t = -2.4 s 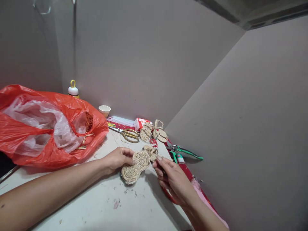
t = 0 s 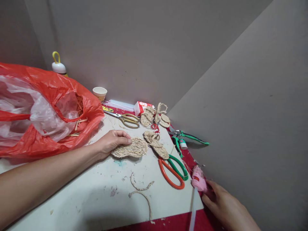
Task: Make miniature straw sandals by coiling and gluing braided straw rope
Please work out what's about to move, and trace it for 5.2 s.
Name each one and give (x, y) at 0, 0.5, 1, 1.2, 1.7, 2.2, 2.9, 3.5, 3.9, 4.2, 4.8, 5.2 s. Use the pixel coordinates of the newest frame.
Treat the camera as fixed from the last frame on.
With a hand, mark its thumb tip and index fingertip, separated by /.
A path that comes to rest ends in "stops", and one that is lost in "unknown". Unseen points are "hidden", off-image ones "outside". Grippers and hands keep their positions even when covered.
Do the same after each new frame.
plain coiled straw sole: (130, 148) (132, 153) (134, 150) (140, 154) (187, 146) (216, 142) (206, 146) (165, 169) (161, 169) stops
straw sandal with beaded strap: (156, 144) (156, 144) (156, 144) (156, 144) (156, 144) (165, 144) (166, 135) (143, 151) (143, 158) (142, 160) (139, 160) (137, 161)
pink hot glue gun: (200, 181) (192, 170) (178, 153) (173, 155) (233, 153) (277, 160) (271, 156) (221, 162) (214, 161) (210, 160) (208, 159) (207, 158)
left hand: (132, 143)/(130, 141) (135, 147)/(133, 143) (137, 144)/(133, 141) (142, 150)/(136, 146) (139, 141)/(130, 148) (155, 135)/(150, 125) (150, 132)/(157, 126) (126, 140)/(138, 134) (123, 148)/(139, 142) (122, 150)/(139, 144) (120, 153)/(136, 145) (121, 153)/(133, 144)

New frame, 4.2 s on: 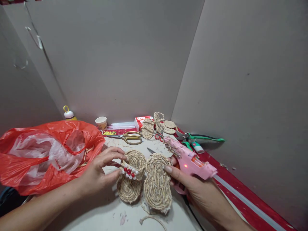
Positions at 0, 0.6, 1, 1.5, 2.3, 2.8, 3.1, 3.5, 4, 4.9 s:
plain coiled straw sole: (157, 182) (158, 182) (159, 181) (157, 184) (154, 187) (152, 186) (151, 186) (151, 186) (149, 179) (157, 173)
straw sandal with beaded strap: (131, 176) (129, 177) (128, 177) (122, 184) (114, 197) stops
pink hot glue gun: (190, 163) (189, 163) (190, 162) (189, 163) (189, 168) (186, 168) (186, 170) (186, 169) (186, 167) (199, 167)
left hand: (117, 171)/(128, 161) (116, 173)/(125, 163) (117, 173)/(123, 162) (119, 174)/(126, 167) (144, 167)/(141, 170) (142, 167)/(141, 170) (143, 166)/(140, 170) (143, 167)/(141, 170) (140, 162)/(138, 164) (146, 158)/(145, 158)
right hand: (167, 165)/(169, 165) (166, 166)/(167, 165) (167, 165)/(169, 164) (165, 167)/(168, 166) (162, 170)/(165, 170) (161, 170)/(164, 169) (160, 170)/(163, 171) (160, 170)/(162, 171) (164, 166)/(164, 164) (172, 163)/(172, 160)

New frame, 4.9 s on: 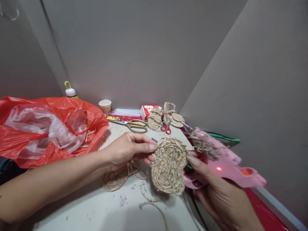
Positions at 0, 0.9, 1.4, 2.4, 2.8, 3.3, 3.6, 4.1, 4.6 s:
plain coiled straw sole: (169, 165) (168, 165) (165, 173) (162, 177) (163, 180) (161, 179) (163, 185) (162, 190) (153, 181)
pink hot glue gun: (222, 166) (220, 162) (212, 162) (208, 164) (203, 163) (209, 167) (206, 167) (205, 168) (200, 170)
left hand: (160, 148)/(156, 148) (160, 144)/(158, 145) (153, 150)/(151, 150) (152, 154)/(151, 154) (155, 156)/(153, 156) (164, 161)/(156, 163) (166, 168)/(161, 170) (168, 171)/(167, 171) (167, 166)/(167, 167)
right hand: (188, 157)/(186, 154) (188, 156)/(186, 154) (185, 159)/(183, 155) (183, 167)/(181, 160) (180, 164)/(180, 158) (181, 163)/(177, 159) (181, 162)/(175, 155) (180, 165)/(173, 160) (174, 167)/(168, 165)

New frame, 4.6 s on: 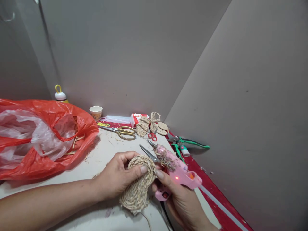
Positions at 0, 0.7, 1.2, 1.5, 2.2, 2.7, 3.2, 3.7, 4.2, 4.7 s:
plain coiled straw sole: (139, 185) (138, 184) (137, 193) (136, 193) (138, 186) (144, 191) (144, 196) (143, 193) (146, 201) (148, 208)
pink hot glue gun: (179, 173) (176, 171) (174, 173) (173, 173) (172, 172) (175, 173) (175, 174) (175, 174) (174, 176) (176, 178)
left hand: (151, 169)/(152, 171) (151, 168)/(148, 165) (155, 182)/(150, 183) (154, 178)/(146, 175) (152, 170)/(144, 168) (143, 171)/(139, 169) (140, 171)/(138, 170) (141, 176)/(139, 166) (143, 184)/(142, 168) (146, 183)/(139, 167)
right hand: (157, 171)/(153, 170) (156, 168)/(154, 165) (152, 171)/(151, 172) (152, 172)/(154, 180) (153, 172)/(155, 182) (152, 174)/(154, 176) (151, 175)/(148, 175) (150, 175)/(147, 175) (147, 178)/(141, 160) (147, 181)/(142, 161)

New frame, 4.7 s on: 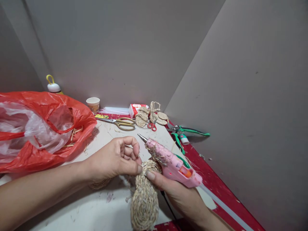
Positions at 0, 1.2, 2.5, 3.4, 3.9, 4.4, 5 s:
plain coiled straw sole: (145, 196) (146, 184) (151, 180) (149, 180) (138, 156) (138, 156) (125, 170)
pink hot glue gun: (174, 166) (178, 160) (187, 159) (187, 160) (196, 149) (188, 148) (180, 149)
left hand: (143, 172)/(136, 157) (145, 174)/(137, 163) (145, 171)/(159, 176) (145, 170)/(162, 174) (132, 145)/(148, 148) (137, 148)/(133, 152) (125, 162)/(118, 163)
right hand: (145, 170)/(140, 151) (151, 160)/(147, 150) (157, 157)/(157, 173) (155, 159)/(155, 174) (185, 139)/(175, 140) (174, 138)/(171, 140) (163, 146)/(159, 148)

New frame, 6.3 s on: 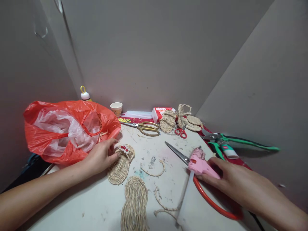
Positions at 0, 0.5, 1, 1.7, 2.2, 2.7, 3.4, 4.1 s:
plain coiled straw sole: (135, 204) (135, 209) (135, 210) (138, 215) (146, 192) (150, 189) (152, 193) (154, 188)
pink hot glue gun: (201, 166) (202, 167) (210, 175) stops
short braided straw rope piece: (165, 207) (165, 207) (165, 207) (162, 204) (164, 186) (158, 181) (156, 180) (153, 182)
curved straw rope piece: (169, 214) (169, 214) (169, 214) (169, 214) (163, 211) (162, 213) (162, 214) (164, 215)
left hand: (119, 154)/(120, 148) (130, 194)/(121, 185) (132, 197)/(128, 185) (137, 202)/(145, 180) (153, 183)/(149, 172) (153, 184)/(148, 174) (154, 179)/(152, 179) (152, 184)/(153, 180)
right hand: (197, 170)/(210, 174) (202, 173)/(204, 165) (153, 182)/(151, 179) (160, 175)/(161, 183) (164, 185)/(165, 187) (159, 178)/(161, 182) (157, 180)/(162, 189) (159, 180)/(165, 193)

